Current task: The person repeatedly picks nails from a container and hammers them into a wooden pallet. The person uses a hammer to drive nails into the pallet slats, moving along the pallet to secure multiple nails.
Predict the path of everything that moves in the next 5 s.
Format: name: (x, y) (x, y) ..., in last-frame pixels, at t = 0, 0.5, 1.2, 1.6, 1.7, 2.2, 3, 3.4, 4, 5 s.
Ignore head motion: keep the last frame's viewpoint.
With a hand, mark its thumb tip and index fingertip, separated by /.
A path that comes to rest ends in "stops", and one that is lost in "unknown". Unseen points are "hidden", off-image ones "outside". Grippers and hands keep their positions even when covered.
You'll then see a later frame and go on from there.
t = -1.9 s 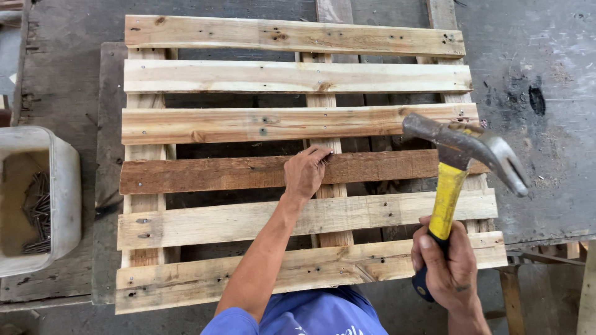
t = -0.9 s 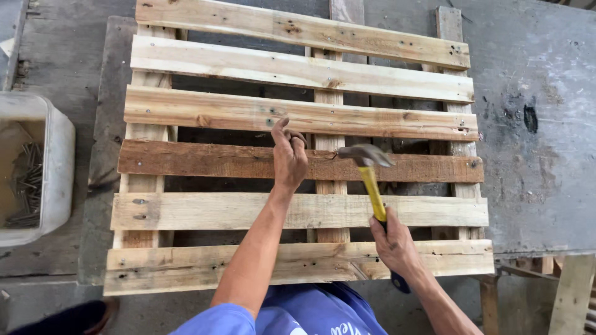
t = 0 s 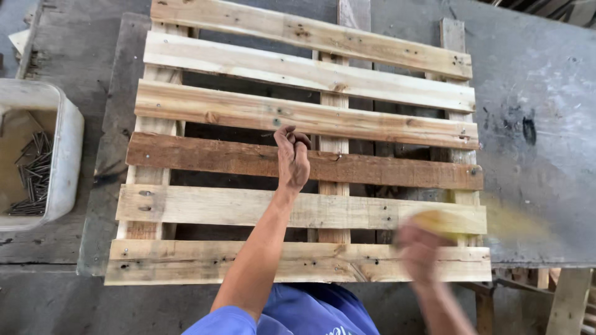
claw hammer with yellow and black handle: (461, 223) (481, 240) (370, 195) (372, 207) (370, 205) (377, 205) (385, 211) outside outside hidden
steel nail: hidden hidden hidden (308, 154) (317, 162) (340, 164) (340, 169) (341, 174) stops
left hand: (297, 142)/(293, 127) (295, 142)/(292, 129) (287, 138)/(281, 123) (302, 156)/(294, 135) (309, 158)/(305, 146) (330, 161)/(332, 156) (328, 165)/(333, 164) (293, 146)/(292, 124) (281, 153)/(273, 129) (288, 158)/(283, 136)
right hand: (411, 233)/(411, 227) (406, 232)/(407, 221) (374, 221)/(375, 231) (370, 229)/(373, 238) (369, 230)/(372, 239) (374, 230)/(368, 225) (386, 239)/(387, 235) (565, 313)/(532, 288) (503, 309)/(486, 289) outside/(471, 321)

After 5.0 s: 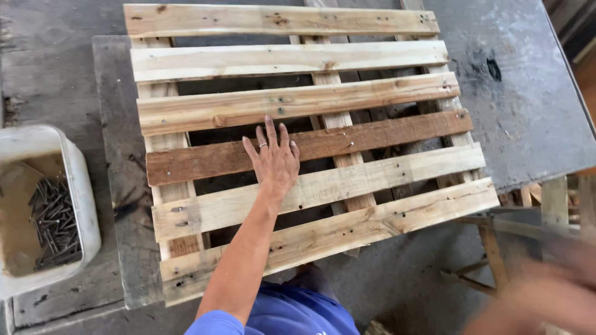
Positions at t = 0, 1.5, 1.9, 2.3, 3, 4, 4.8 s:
handful of steel nails: hidden hidden (18, 223) outside (211, 207) (312, 199) (306, 179)
left hand: (292, 146)/(280, 126) (87, 205)/(52, 195) (24, 213)/(19, 214) outside (200, 190)/(209, 191) (316, 179)/(323, 183) (322, 178)/(317, 168)
right hand: (526, 251)/(503, 235) (375, 204)/(380, 209) (379, 210)/(375, 219) (378, 210)/(375, 218) (378, 206)/(370, 208) (364, 201)/(356, 205) (371, 216)/(366, 214)

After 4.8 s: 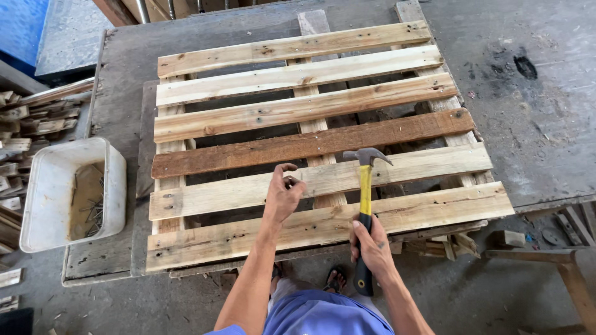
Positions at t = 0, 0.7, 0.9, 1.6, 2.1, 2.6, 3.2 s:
claw hammer with yellow and black handle: (366, 197) (381, 210) (384, 203) (458, 190) (527, 199) (535, 279) (533, 255)
handful of steel nails: (290, 183) (311, 171) (312, 171) (305, 172) (285, 171) (287, 172) (290, 175)
left hand: (304, 182)/(301, 174) (325, 165)/(321, 164) (326, 166)/(323, 165) (314, 164)/(316, 160) (288, 162)/(295, 163) (288, 162)/(297, 169) (290, 164)/(299, 171)
right hand: (356, 222)/(354, 221) (378, 242)/(379, 231) (382, 238)/(380, 222) (424, 231)/(421, 224) (458, 213)/(458, 203) (504, 228)/(500, 217) (489, 236)/(492, 233)

